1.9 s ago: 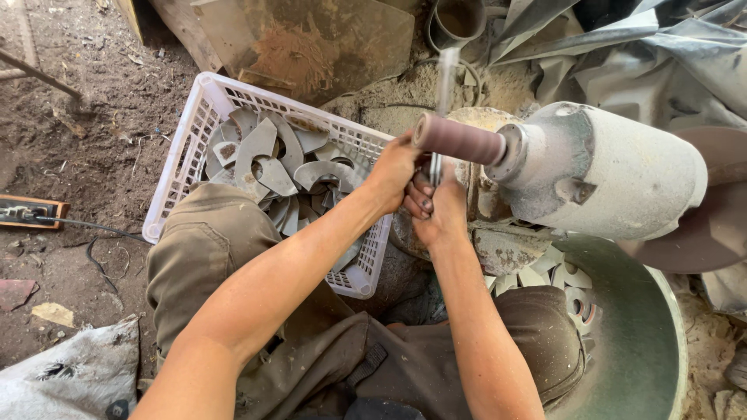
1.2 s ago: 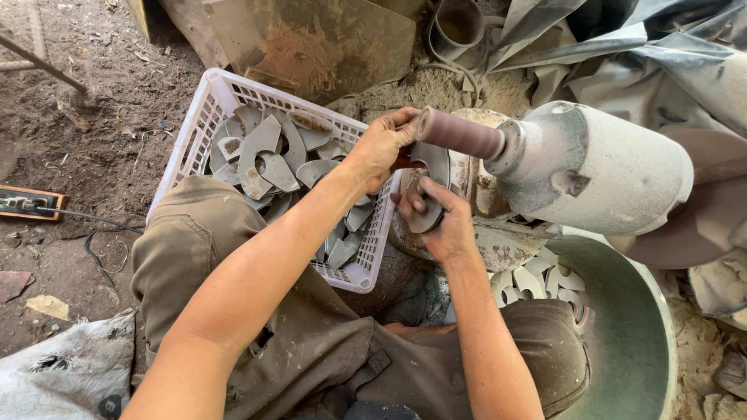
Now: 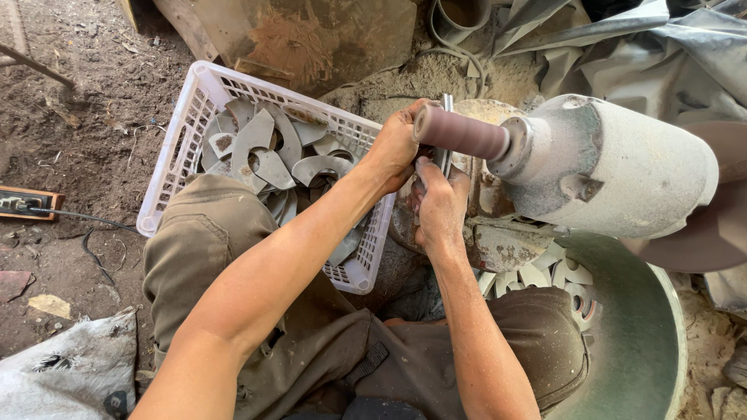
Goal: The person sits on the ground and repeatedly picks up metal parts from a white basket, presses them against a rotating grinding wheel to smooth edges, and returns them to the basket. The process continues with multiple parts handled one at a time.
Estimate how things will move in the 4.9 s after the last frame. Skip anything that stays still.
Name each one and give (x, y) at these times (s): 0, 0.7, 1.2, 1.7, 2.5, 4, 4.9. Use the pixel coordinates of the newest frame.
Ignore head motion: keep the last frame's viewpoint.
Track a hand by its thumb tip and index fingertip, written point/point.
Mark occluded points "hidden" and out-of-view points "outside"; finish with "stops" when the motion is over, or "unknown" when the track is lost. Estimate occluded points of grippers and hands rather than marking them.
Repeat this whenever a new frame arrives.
grey curved notched plate: (444, 146) (425, 176) (546, 295) hidden hidden hidden hidden
grey curved notched plate: (321, 165) (321, 165) (321, 165) (365, 183) (464, 109) (478, 97) (476, 103)
left hand: (439, 125)/(444, 115) (395, 118)/(402, 124) (335, 175)/(344, 154) (344, 168)/(357, 146) (429, 140)/(440, 136) (451, 121)/(458, 121) (444, 136)/(453, 141)
right hand: (426, 161)/(434, 168) (435, 204)/(441, 188) (551, 299)/(571, 278) (374, 239)/(391, 178) (418, 162)/(417, 168) (430, 143)/(430, 134) (430, 162)/(425, 158)

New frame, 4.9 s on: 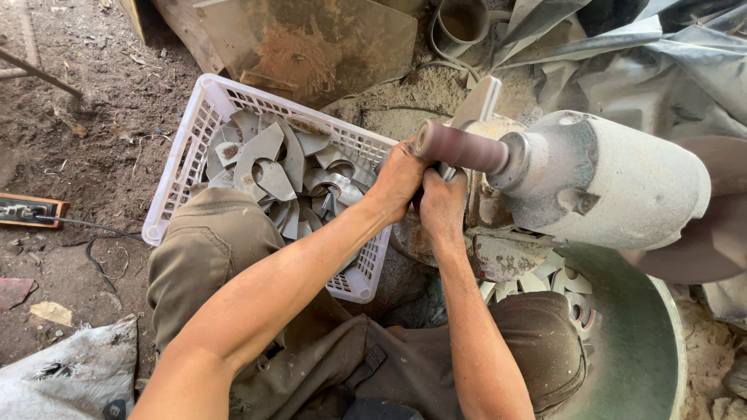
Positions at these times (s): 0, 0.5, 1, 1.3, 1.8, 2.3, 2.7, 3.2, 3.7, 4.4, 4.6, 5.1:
grey curved notched plate: (469, 119) (470, 123) (478, 113) (472, 115) (481, 114) (468, 121) (402, 149) (399, 151) (442, 115) (423, 146) (409, 148) (402, 167)
left hand: (441, 147)/(449, 151) (437, 150)/(450, 156) (443, 136)/(451, 140) (438, 142)/(446, 150) (443, 136)/(453, 138) (434, 158)/(443, 164) (371, 121)/(392, 148) (388, 152)/(396, 141) (424, 137)/(430, 130) (412, 132)/(422, 135) (393, 121)/(421, 134) (394, 166)/(403, 151)
right hand: (427, 172)/(422, 167) (425, 172)/(421, 173) (428, 158)/(427, 152) (425, 163)/(422, 156) (430, 156)/(427, 151) (425, 177)/(421, 174) (406, 197)/(412, 188) (432, 167)/(441, 153) (434, 150)/(415, 162) (422, 177)/(408, 185) (427, 172)/(408, 186) (448, 155)/(433, 157)

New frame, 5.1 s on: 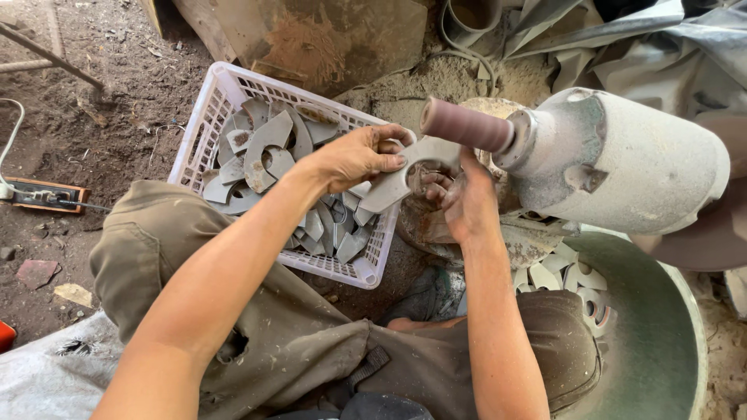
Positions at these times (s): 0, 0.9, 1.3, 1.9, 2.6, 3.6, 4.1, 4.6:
grey curved notched plate: (411, 163) (478, 141) (484, 129) (475, 140) (408, 192) (477, 97) (486, 90) (486, 87)
left hand: (404, 162)/(412, 148) (458, 149)/(465, 138) (464, 134)/(475, 119) (453, 155)/(462, 139) (412, 179)/(422, 179) (450, 135)/(441, 146) (451, 125)/(462, 107) (457, 109)/(462, 107)
right hand: (457, 152)/(442, 154) (449, 176)/(460, 176) (448, 173)/(466, 172) (448, 180)/(453, 188) (461, 175)/(445, 175) (461, 147)/(441, 158) (467, 146)/(449, 155) (469, 146)/(448, 151)

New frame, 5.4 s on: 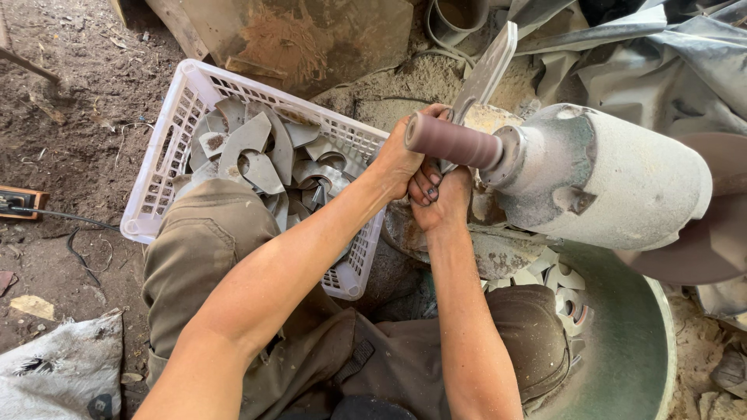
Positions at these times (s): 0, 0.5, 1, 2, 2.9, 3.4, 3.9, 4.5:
grey curved notched plate: (479, 91) (477, 103) (474, 113) (478, 102) (430, 139) (434, 186) (441, 158) (442, 159)
left hand: (443, 122)/(446, 107) (438, 137)/(438, 146) (438, 148)/(434, 164) (435, 134)/(440, 142) (410, 104)/(415, 111) (426, 145)/(437, 130) (439, 138)/(442, 132) (439, 134)/(444, 130)
right hand: (455, 150)/(435, 159) (459, 154)/(437, 169) (456, 163)/(436, 176) (457, 155)/(435, 167) (452, 168)/(426, 180) (421, 183)/(420, 191) (422, 172)/(424, 174) (421, 175)/(422, 184)

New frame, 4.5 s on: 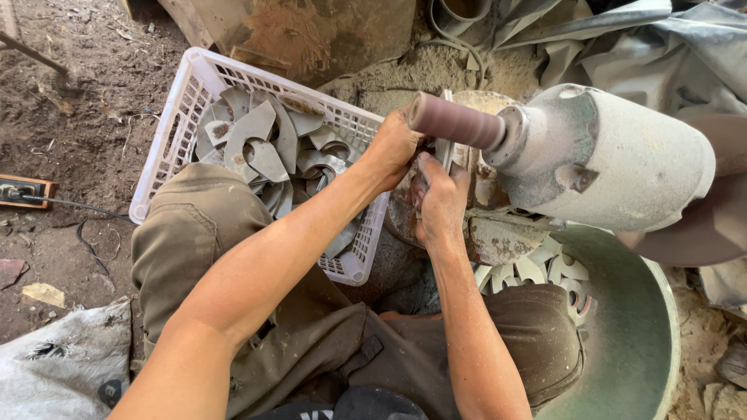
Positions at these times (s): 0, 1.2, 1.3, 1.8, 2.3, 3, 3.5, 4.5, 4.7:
grey curved plate with orange-striped edge: hidden hidden hidden (348, 126) (414, 150) (470, 92) (474, 96) stops
left hand: (440, 122)/(445, 118) (346, 195)/(364, 191) (345, 197)/(361, 195) (325, 113)/(324, 93) (375, 146)/(382, 144) (441, 120)/(441, 128) stops
right hand: (423, 161)/(424, 170) (439, 258)/(453, 225) (434, 249)/(448, 219) (362, 200)/(357, 203) (398, 157)/(391, 162) (422, 144)/(419, 144) (426, 143)/(424, 137) stops

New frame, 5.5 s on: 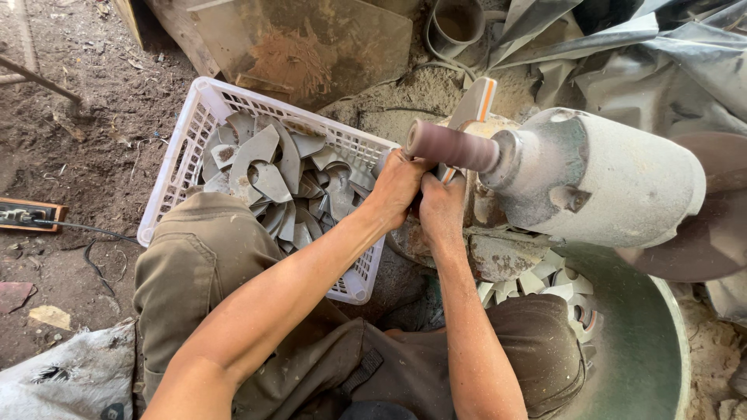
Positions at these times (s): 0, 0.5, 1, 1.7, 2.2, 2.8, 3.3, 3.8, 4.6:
grey curved plate with orange-striped edge: (468, 121) (467, 125) (472, 120) (467, 121) (459, 131) (402, 146) (391, 188) (420, 144) (442, 132)
left hand: (435, 160)/(441, 167) (435, 151)/(445, 155) (441, 144)/(444, 152) (436, 158)/(441, 165) (430, 163)/(443, 161) (383, 136)/(390, 137) (383, 174)/(391, 170) (409, 137)/(416, 131) (428, 143)/(431, 143)
right hand: (424, 176)/(419, 178) (422, 175)/(418, 176) (426, 165)/(426, 155) (425, 178)/(422, 181) (424, 193)/(426, 199) (412, 193)/(414, 177) (419, 186)/(425, 161) (426, 175)/(400, 184) (441, 167)/(423, 174)

